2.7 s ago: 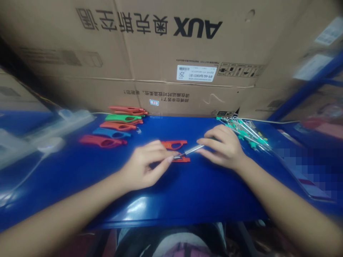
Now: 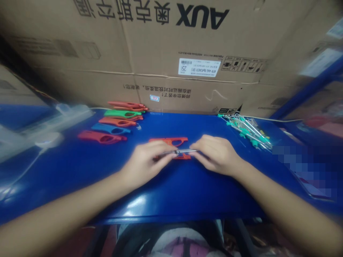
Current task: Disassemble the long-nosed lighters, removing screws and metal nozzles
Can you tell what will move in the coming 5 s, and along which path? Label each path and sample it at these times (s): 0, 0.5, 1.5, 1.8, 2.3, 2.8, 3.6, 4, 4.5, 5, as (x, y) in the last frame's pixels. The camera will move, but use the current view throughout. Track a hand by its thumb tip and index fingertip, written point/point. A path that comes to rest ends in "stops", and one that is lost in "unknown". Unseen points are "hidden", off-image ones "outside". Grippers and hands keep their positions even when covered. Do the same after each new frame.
metal nozzle tube with green tip: (190, 151) (189, 153) (191, 157) (190, 159) (189, 156) (191, 153) (194, 153) (194, 152) (197, 151) (197, 152)
lighter valve assembly with thin hose: (173, 153) (169, 157) (165, 179) (162, 181) (157, 179) (161, 168) (164, 152) stops
left hand: (174, 156)/(178, 152) (175, 161)/(177, 157) (184, 159)/(184, 166) (185, 163)/(181, 167) (183, 157)/(177, 163) (179, 151)/(178, 159) (169, 149)/(172, 148) (171, 150)/(173, 148) (171, 160)/(174, 147) (171, 155)/(176, 146)
right hand: (193, 153)/(191, 150) (192, 155)/(190, 152) (184, 162)/(191, 161) (183, 165)/(185, 159) (183, 164)/(184, 157) (186, 157)/(189, 159) (186, 156)/(194, 158) (187, 154)/(198, 158) stops

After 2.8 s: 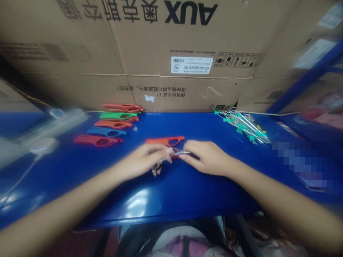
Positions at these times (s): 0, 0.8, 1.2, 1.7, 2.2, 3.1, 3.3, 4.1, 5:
lighter valve assembly with thin hose: (157, 168) (160, 152) (160, 152) (160, 152) (159, 151) (159, 149) (158, 149) (163, 153) hidden
left hand: (174, 150)/(175, 158) (165, 149)/(168, 148) (166, 150)/(169, 148) (167, 160)/(170, 146) (166, 155)/(172, 145) (166, 150)/(168, 148) (166, 149)/(166, 149) (167, 153)/(165, 155) (177, 163)/(183, 156)
right hand: (182, 157)/(186, 158) (183, 155)/(191, 157) (184, 153)/(195, 157) (185, 151)/(198, 157) (186, 151)/(197, 157) (185, 153)/(192, 155) (186, 153)/(187, 151) (190, 156)/(189, 158) (188, 156)/(190, 159)

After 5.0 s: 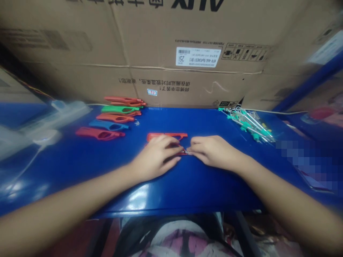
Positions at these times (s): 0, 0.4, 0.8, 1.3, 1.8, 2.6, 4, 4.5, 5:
lighter valve assembly with thin hose: hidden hidden hidden hidden hidden hidden (170, 161) (168, 159) (164, 150)
left hand: (179, 159)/(185, 151) (180, 161)/(187, 154) (179, 159)/(186, 151) (175, 153)/(182, 148) (178, 154)/(183, 151) (180, 157)/(180, 156) (178, 162)/(181, 162) (173, 161)/(182, 152) (166, 153)/(173, 150)
right hand: (190, 152)/(192, 156) (190, 151)/(189, 153) (190, 152)/(188, 152) (190, 150)/(188, 150) (188, 151)/(185, 151) (187, 153)/(184, 154) (185, 158)/(189, 162) (185, 153)/(195, 156) (185, 154)/(192, 154)

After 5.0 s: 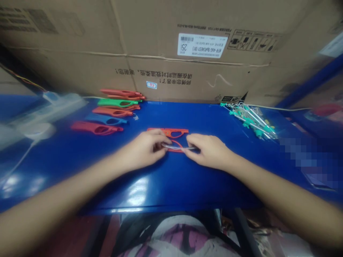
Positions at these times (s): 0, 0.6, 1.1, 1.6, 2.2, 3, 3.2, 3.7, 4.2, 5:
lighter valve assembly with thin hose: (164, 146) (165, 147) (165, 147) (167, 146) (168, 148) (170, 148) (171, 149) (173, 149) stops
right hand: (186, 151)/(194, 151) (189, 149)/(192, 151) (193, 149)/(193, 153) (189, 150)/(195, 152) (191, 148)/(184, 148) (188, 158)/(189, 157) (187, 155)/(189, 156) (186, 154)/(189, 155) (186, 153)/(190, 155) (185, 153)/(180, 148)

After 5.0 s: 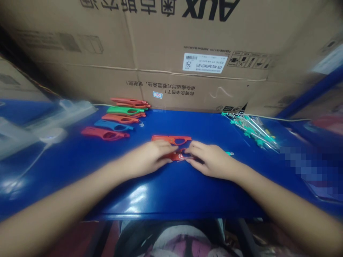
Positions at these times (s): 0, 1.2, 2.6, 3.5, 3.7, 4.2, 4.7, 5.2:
open red lighter casing half: (174, 156) (177, 154) (177, 154) (178, 153) (180, 153) (184, 153) stops
left hand: (171, 158)/(183, 151) (172, 159)/(187, 159) (171, 159)/(187, 158) (172, 160)/(187, 159) (172, 159)/(187, 159) (174, 158)/(186, 158) (175, 158)/(184, 153) (175, 158)/(185, 155)
right hand: (189, 160)/(184, 155) (193, 156)/(192, 157) (192, 155)/(190, 157) (194, 155)/(195, 157) (194, 155)/(194, 157) (218, 123)/(221, 128) (234, 125)/(235, 120) (232, 123)/(232, 121)

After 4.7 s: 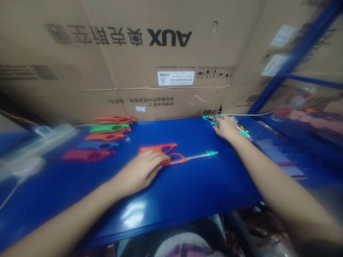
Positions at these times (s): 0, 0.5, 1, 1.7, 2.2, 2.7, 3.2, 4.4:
small green plastic trigger: hidden hidden (211, 124) (205, 129) (193, 138) (190, 143) (177, 153) (174, 159)
left hand: (161, 167)/(170, 161) (162, 167)/(171, 162) (161, 167)/(171, 162) (161, 167)/(172, 162) (163, 167)/(171, 163) (162, 171)/(168, 169) (164, 166)/(166, 167) (167, 173)/(170, 173)
right hand: (213, 126)/(214, 122) (212, 125)/(212, 123) (211, 126)/(209, 125) (205, 127)/(207, 124) (190, 139)/(192, 137) (191, 146)/(194, 144) (181, 155)/(183, 156) (180, 161)/(182, 162)

